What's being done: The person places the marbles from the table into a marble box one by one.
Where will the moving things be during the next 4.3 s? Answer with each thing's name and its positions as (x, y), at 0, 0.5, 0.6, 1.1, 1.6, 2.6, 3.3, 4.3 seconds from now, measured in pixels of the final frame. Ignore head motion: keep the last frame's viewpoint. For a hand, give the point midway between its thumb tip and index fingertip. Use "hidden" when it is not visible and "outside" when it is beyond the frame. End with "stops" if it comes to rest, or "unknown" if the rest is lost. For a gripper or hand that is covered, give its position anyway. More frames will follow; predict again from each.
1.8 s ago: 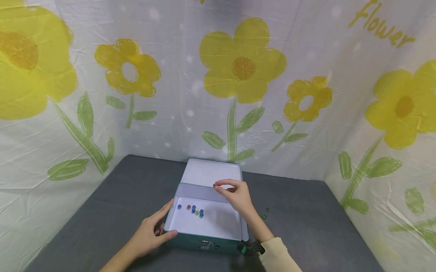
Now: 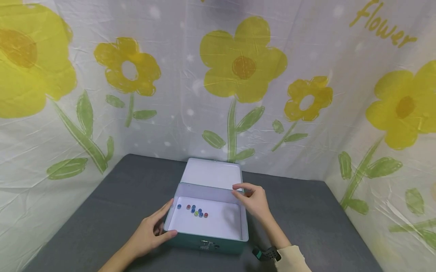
green glass marble: (264, 217) (264, 217) (264, 217) (264, 217) (264, 217) (264, 217) (264, 216) (278, 199)
right hand: (229, 189) (253, 193) (256, 194) (265, 201) (264, 212) (262, 216) (260, 215) (274, 198)

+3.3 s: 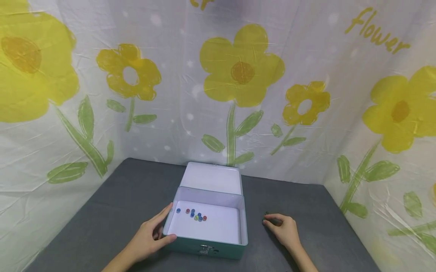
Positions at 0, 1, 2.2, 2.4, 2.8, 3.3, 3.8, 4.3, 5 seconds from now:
green glass marble: (264, 220) (277, 202) (237, 189) (231, 189) (222, 189) (213, 189) (212, 195) (204, 214) (204, 214)
right hand: (260, 218) (273, 201) (233, 190) (228, 189) (219, 189) (210, 189) (208, 195) (207, 197) (215, 195)

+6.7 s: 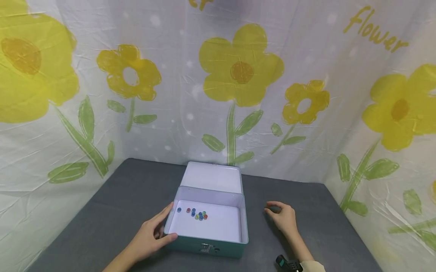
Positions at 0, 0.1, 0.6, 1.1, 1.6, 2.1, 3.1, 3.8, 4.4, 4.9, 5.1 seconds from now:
dark glass marble: hidden hidden (268, 209) (269, 208) (271, 204) (270, 200) (252, 188) (237, 185) (226, 184) (220, 186) (217, 189)
right hand: (262, 206) (262, 207) (265, 209) (266, 208) (266, 204) (265, 199) (248, 188) (233, 186) (223, 183) (216, 186) (213, 189)

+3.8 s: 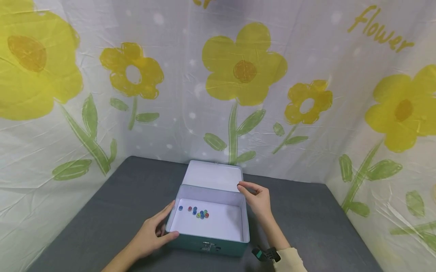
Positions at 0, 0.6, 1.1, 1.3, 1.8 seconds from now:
dark glass marble: (238, 184) (228, 183) (222, 185) (219, 188) (215, 196)
right hand: (235, 185) (224, 182) (218, 185) (215, 188) (210, 196)

